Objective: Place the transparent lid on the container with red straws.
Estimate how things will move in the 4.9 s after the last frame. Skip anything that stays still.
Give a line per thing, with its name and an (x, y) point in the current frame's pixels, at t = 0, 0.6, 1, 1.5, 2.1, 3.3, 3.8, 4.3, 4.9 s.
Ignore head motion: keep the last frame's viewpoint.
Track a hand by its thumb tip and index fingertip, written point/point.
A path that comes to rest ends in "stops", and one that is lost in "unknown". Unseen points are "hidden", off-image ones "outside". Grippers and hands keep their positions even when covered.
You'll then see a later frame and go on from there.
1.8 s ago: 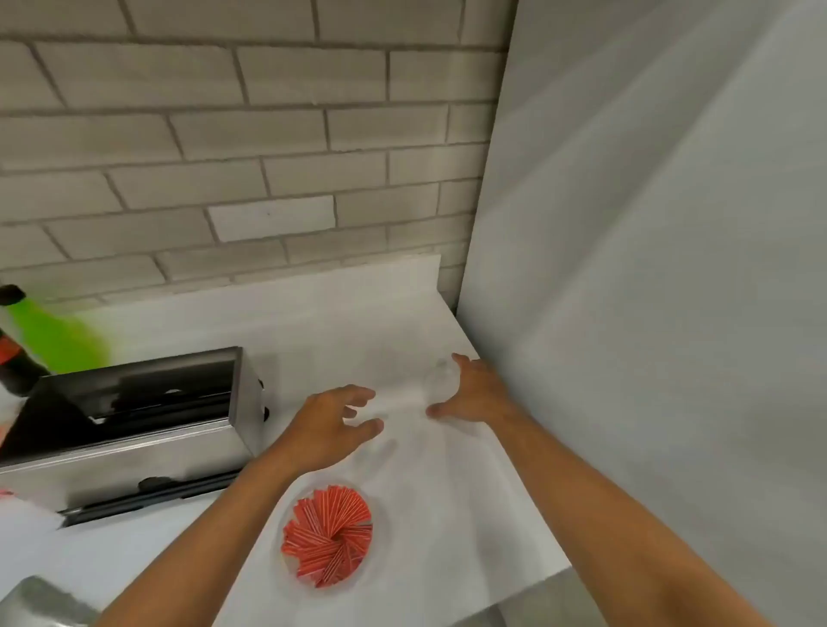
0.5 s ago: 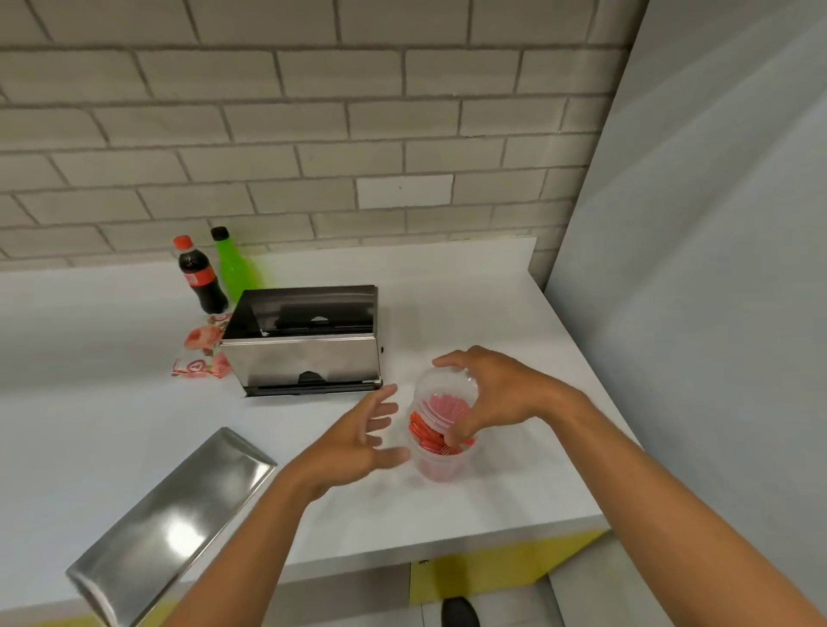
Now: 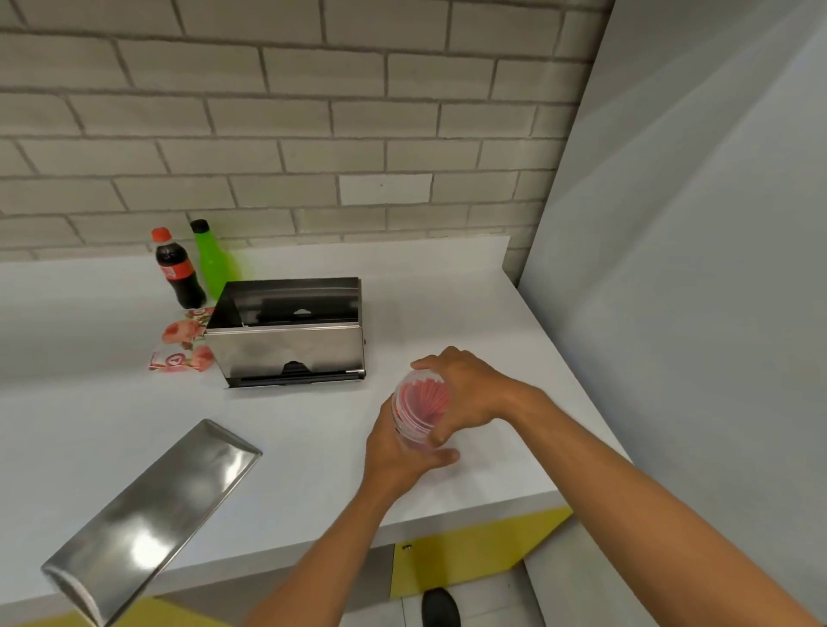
transparent round lid: (423, 398) (419, 402) (417, 403) (414, 397) (416, 409) (421, 413) (419, 414) (414, 412) (416, 400)
left hand: (464, 459)/(418, 398) (458, 448)/(415, 399) (458, 445)/(420, 395) (448, 423)/(429, 408) (453, 440)/(419, 397) (450, 462)/(423, 417) (453, 457)/(423, 407) (457, 439)/(422, 399) (442, 438)/(430, 421)
right hand: (430, 444)/(413, 362) (442, 442)/(401, 372) (403, 439)/(395, 372) (387, 407)/(408, 367) (404, 437)/(386, 393) (458, 442)/(390, 405) (435, 454)/(384, 400) (398, 436)/(396, 385) (386, 410)/(419, 371)

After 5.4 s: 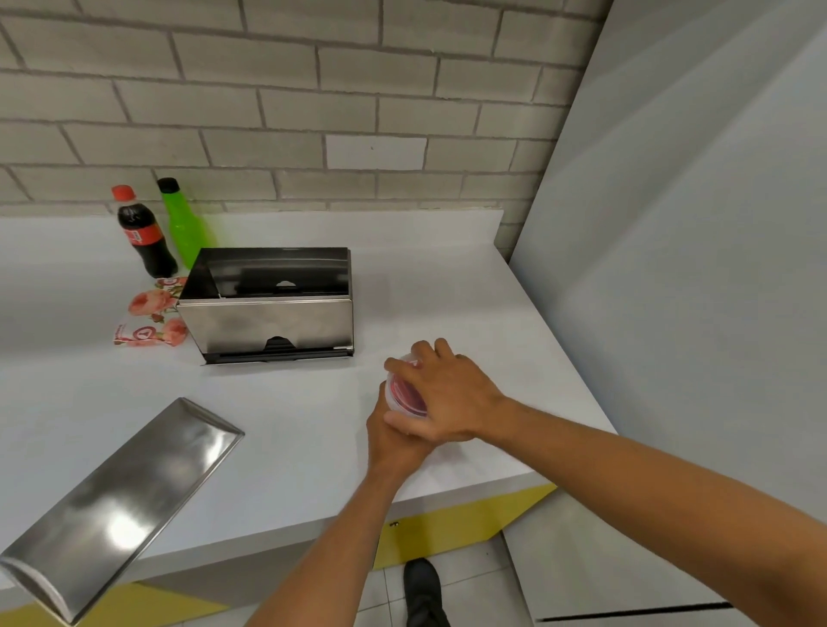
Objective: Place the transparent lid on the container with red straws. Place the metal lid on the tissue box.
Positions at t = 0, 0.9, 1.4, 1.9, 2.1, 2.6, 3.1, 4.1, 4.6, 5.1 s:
rectangular metal lid: (124, 504) (124, 504) (124, 504) (126, 500) (128, 499) (128, 482) (181, 347) (271, 272) stops
left hand: (455, 419)/(414, 376) (459, 421)/(421, 383) (323, 447)/(289, 406) (41, 563)/(20, 577) (67, 555)/(19, 587) (58, 538)/(43, 530) (91, 359)/(79, 344) (222, 251)/(213, 274) (227, 251)/(197, 284) (230, 251)/(199, 261)
right hand: (387, 414)/(388, 363) (382, 401)/(392, 361) (283, 384)/(295, 343) (184, 454)/(205, 407) (175, 454)/(205, 413) (198, 448)/(207, 410) (264, 338)/(265, 306) (324, 318)/(343, 282) (333, 311)/(351, 280) (333, 311)/(356, 264)

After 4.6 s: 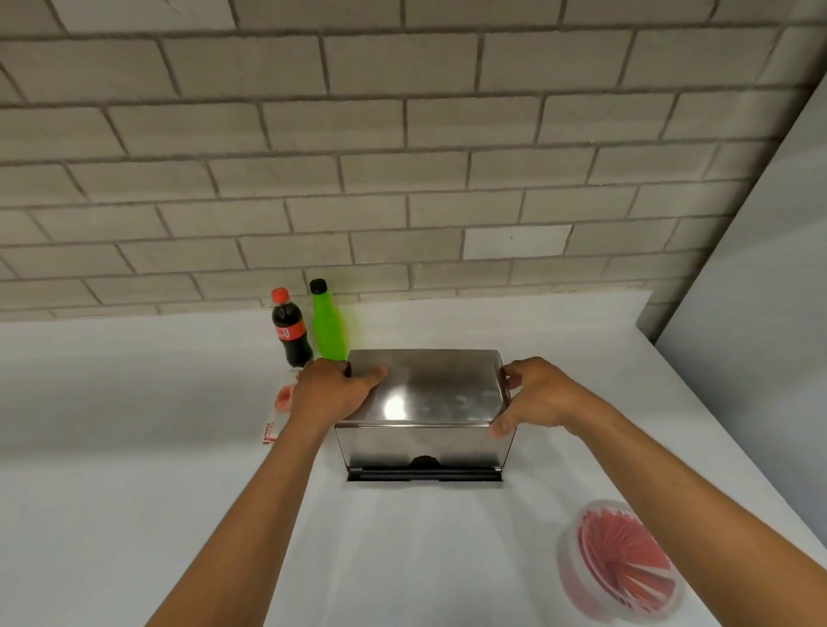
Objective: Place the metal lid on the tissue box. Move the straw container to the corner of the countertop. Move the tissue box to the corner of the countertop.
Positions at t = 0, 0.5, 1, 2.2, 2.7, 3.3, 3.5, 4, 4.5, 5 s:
transparent round lid: (628, 558) (628, 558) (628, 558) (622, 424) (599, 346) (586, 320) stops
clear container with red straws: (614, 568) (614, 568) (614, 568) (615, 438) (597, 365) (585, 337) (585, 336) (579, 338) stops
left hand: (381, 364)/(349, 398) (385, 366)/(350, 370) (555, 484)/(548, 416) (620, 473)/(610, 407) (590, 384)/(583, 337) (591, 348)/(572, 314) (597, 350)/(571, 315) (582, 356)/(532, 268) (438, 460)/(403, 336) (396, 452)/(382, 354)
right hand: (495, 439)/(505, 394) (495, 439)/(507, 372) (589, 492)/(582, 427) (643, 461)/(630, 392) (621, 375)/(604, 333) (603, 343)/(589, 302) (602, 342)/(589, 301) (577, 324)/(569, 270) (490, 447)/(457, 341) (470, 450)/(471, 349)

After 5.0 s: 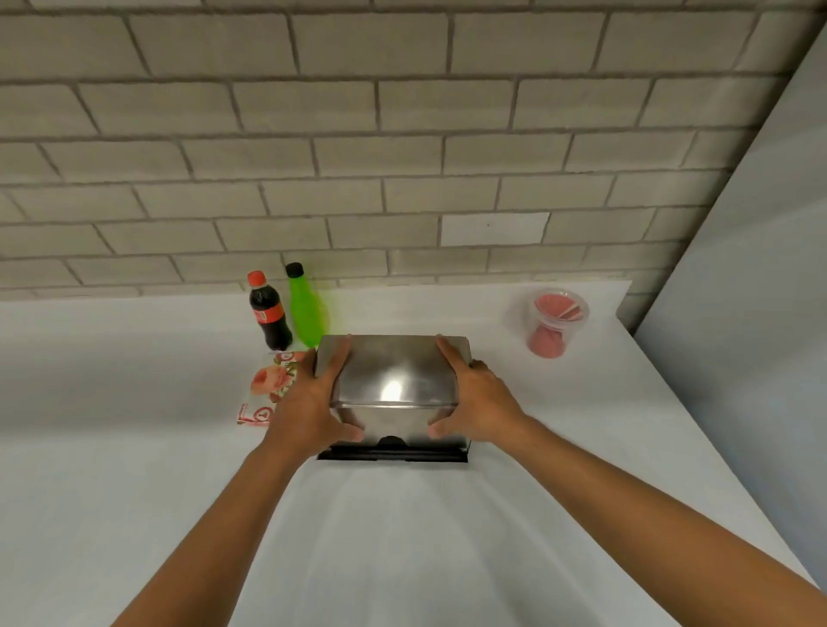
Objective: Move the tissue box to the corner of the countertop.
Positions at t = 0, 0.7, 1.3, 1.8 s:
rectangular metal lid: (393, 370) (435, 316) (443, 296) (440, 295)
stainless steel tissue box: (393, 419) (436, 358) (443, 337) (442, 336)
left hand: (361, 433)/(349, 337) (415, 369)/(404, 291) (426, 349)/(414, 277) (428, 359)/(405, 283)
right hand: (433, 432)/(439, 334) (482, 375)/(474, 292) (487, 352)/(480, 274) (491, 334)/(485, 278)

